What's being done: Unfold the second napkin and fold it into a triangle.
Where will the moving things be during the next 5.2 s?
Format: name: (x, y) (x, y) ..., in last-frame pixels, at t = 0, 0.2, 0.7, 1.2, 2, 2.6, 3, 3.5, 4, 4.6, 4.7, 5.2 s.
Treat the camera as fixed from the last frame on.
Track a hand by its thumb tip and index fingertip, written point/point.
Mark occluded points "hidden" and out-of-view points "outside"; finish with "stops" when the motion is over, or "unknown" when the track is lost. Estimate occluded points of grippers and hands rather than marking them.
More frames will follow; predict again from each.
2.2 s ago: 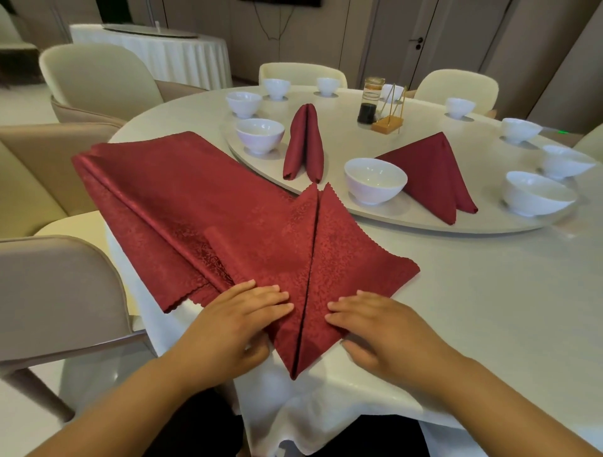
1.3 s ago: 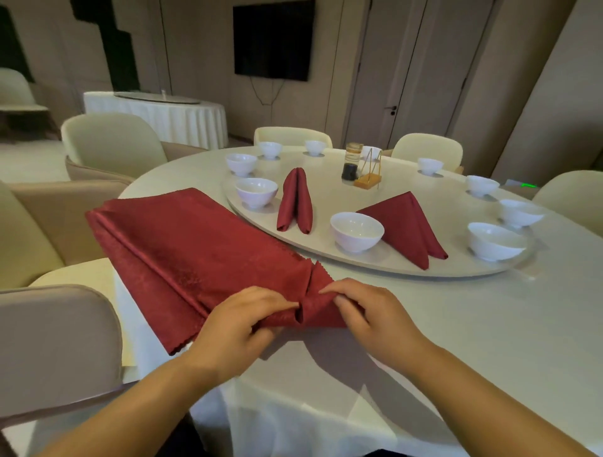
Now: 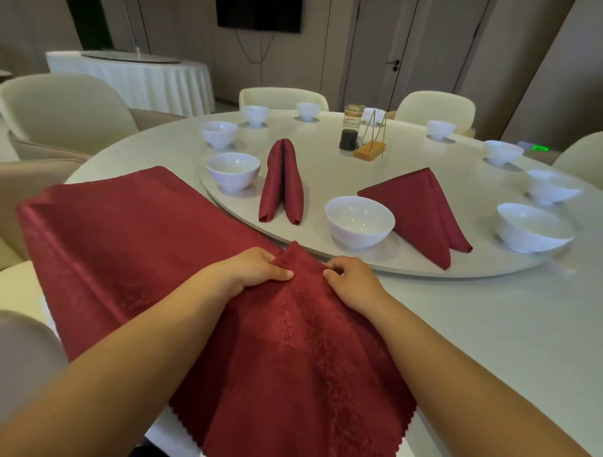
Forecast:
red cloth napkin: (297, 353) (297, 349) (301, 360) (303, 367) (315, 406) (326, 440) (324, 434) (324, 431) (321, 425) (326, 433) (333, 433) (336, 426)
left hand: (293, 277)/(291, 281) (293, 270)/(285, 276) (186, 351)/(193, 333) (175, 352)/(186, 340) (166, 364)/(197, 362) (321, 402)/(306, 374) (321, 410)/(299, 390) (298, 369)/(302, 378) (295, 336)/(290, 339) (307, 375)/(306, 361) (317, 389)/(310, 370) (314, 395)/(301, 373)
right hand: (324, 264)/(317, 271) (319, 266)/(315, 262) (406, 334)/(398, 325) (415, 338)/(406, 339) (424, 340)/(407, 354) (362, 452)/(325, 419) outside/(321, 437) (320, 339)/(311, 329) (321, 339)/(318, 344) (316, 352)/(312, 335) (318, 353)/(315, 336) (387, 379)/(398, 331)

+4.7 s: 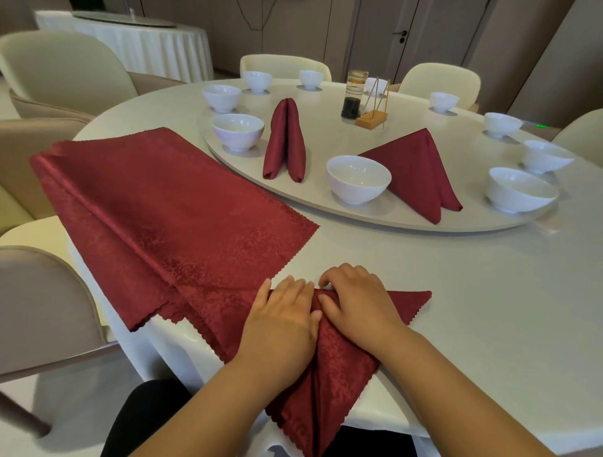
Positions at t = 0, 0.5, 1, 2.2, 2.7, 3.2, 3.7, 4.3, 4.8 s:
red cloth napkin: (328, 349) (331, 344) (311, 349) (302, 346) (304, 356) (304, 163) (281, 284) (273, 284) (267, 282)
left hand: (316, 312)/(309, 303) (313, 316)/(301, 306) (295, 305)/(293, 290) (268, 284)/(277, 263) (259, 320)/(251, 313) (246, 135)/(237, 132) (247, 316)/(237, 284) (213, 282)/(195, 286) (199, 275)/(188, 286)
right hand: (317, 285)/(315, 274) (377, 305)/(388, 270) (318, 304)/(302, 254) (317, 307)/(295, 264) (336, 321)/(329, 304) (355, 164)/(355, 158) (322, 330)/(324, 316) (298, 299)/(275, 255) (302, 299)/(273, 256)

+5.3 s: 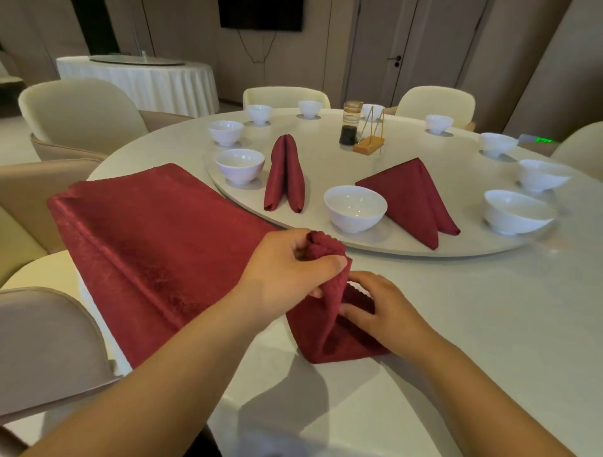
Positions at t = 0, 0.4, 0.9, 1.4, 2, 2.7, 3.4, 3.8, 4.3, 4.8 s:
red cloth napkin: (330, 316) (357, 320) (347, 309) (366, 322) (366, 324) (346, 312) (351, 324) (361, 320) (356, 321) (353, 304)
left hand: (340, 258)/(344, 256) (420, 294)/(412, 300) (426, 319)/(425, 312) (356, 283)/(356, 275) (360, 301)/(359, 278) (389, 312)/(395, 281) (309, 285)/(310, 252) (310, 276)/(309, 251) (313, 281)/(321, 264) (341, 324)/(347, 309)
right hand: (327, 300)/(326, 271) (423, 320)/(408, 308) (420, 307)/(423, 301) (430, 334)/(423, 301) (427, 289)/(410, 270) (405, 320)/(406, 290) (401, 312)/(410, 282) (320, 327)/(322, 280) (366, 357)/(364, 320) (375, 313)/(367, 318)

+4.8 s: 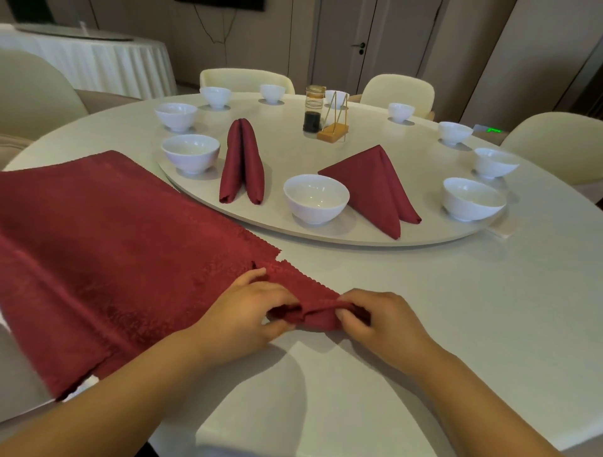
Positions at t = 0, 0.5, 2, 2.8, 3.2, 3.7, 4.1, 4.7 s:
red cloth napkin: (311, 302) (372, 274) (366, 260) (377, 262) (378, 258) (374, 260) (371, 259) (381, 185)
round white turntable: (330, 163) (330, 163) (332, 159) (336, 157) (337, 157) (336, 158) (326, 157) (314, 156)
left hand: (299, 324)/(305, 308) (369, 255)/(361, 245) (301, 236)/(287, 230) (317, 235)/(310, 236) (333, 248)/(335, 228) (308, 239)/(305, 217) (292, 234)/(289, 212) (291, 246)/(289, 236)
right hand: (334, 310)/(327, 315) (374, 260)/(378, 231) (388, 260)/(388, 247) (398, 262)/(389, 246) (397, 257)/(417, 220) (395, 258)/(391, 242) (393, 246)/(396, 245) (406, 162)/(408, 158)

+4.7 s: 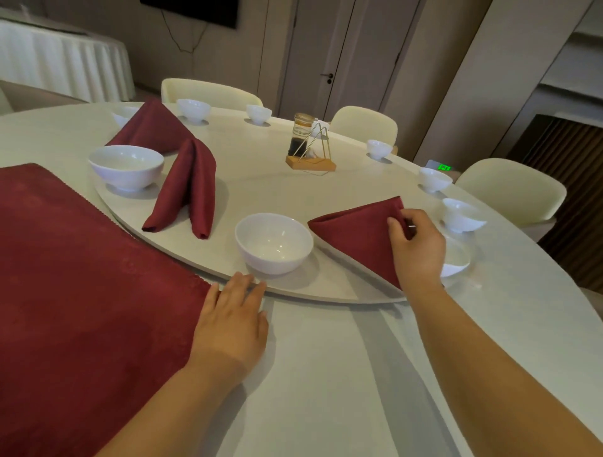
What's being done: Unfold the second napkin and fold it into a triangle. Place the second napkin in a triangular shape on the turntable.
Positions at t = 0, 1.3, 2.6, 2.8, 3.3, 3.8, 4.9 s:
red cloth napkin: (367, 237) (337, 232) (343, 241) (333, 241) (331, 234) (331, 229) (350, 243)
red cloth napkin: (71, 302) (71, 302) (71, 302) (71, 302) (71, 302) (71, 302) outside
left hand: (262, 308)/(259, 290) (265, 312)/(260, 293) (266, 313)/(261, 295) (265, 315)/(260, 298) (266, 319)/(261, 306) (273, 300)/(268, 268) (83, 442)/(86, 400)
right hand: (395, 214)/(396, 208) (342, 253)/(350, 259) (361, 217)/(373, 200) (334, 200)/(345, 182) (339, 192)/(346, 185) (333, 218)/(358, 193) (285, 362)/(288, 335)

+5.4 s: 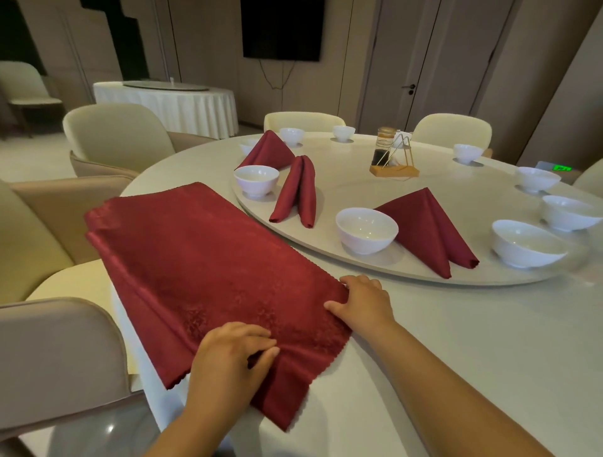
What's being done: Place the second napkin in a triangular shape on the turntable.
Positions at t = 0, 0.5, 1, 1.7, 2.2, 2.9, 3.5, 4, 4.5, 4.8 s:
red cloth napkin: (226, 278) (248, 294) (270, 327) (277, 225) (293, 274) (313, 318) (302, 332) (302, 346) (302, 348) (309, 360)
left hand: (278, 348)/(278, 354) (317, 291)/(317, 255) (310, 234)/(305, 235) unknown
right hand: (322, 293)/(336, 269) (355, 283)/(356, 284) (353, 304)/(362, 269) unknown

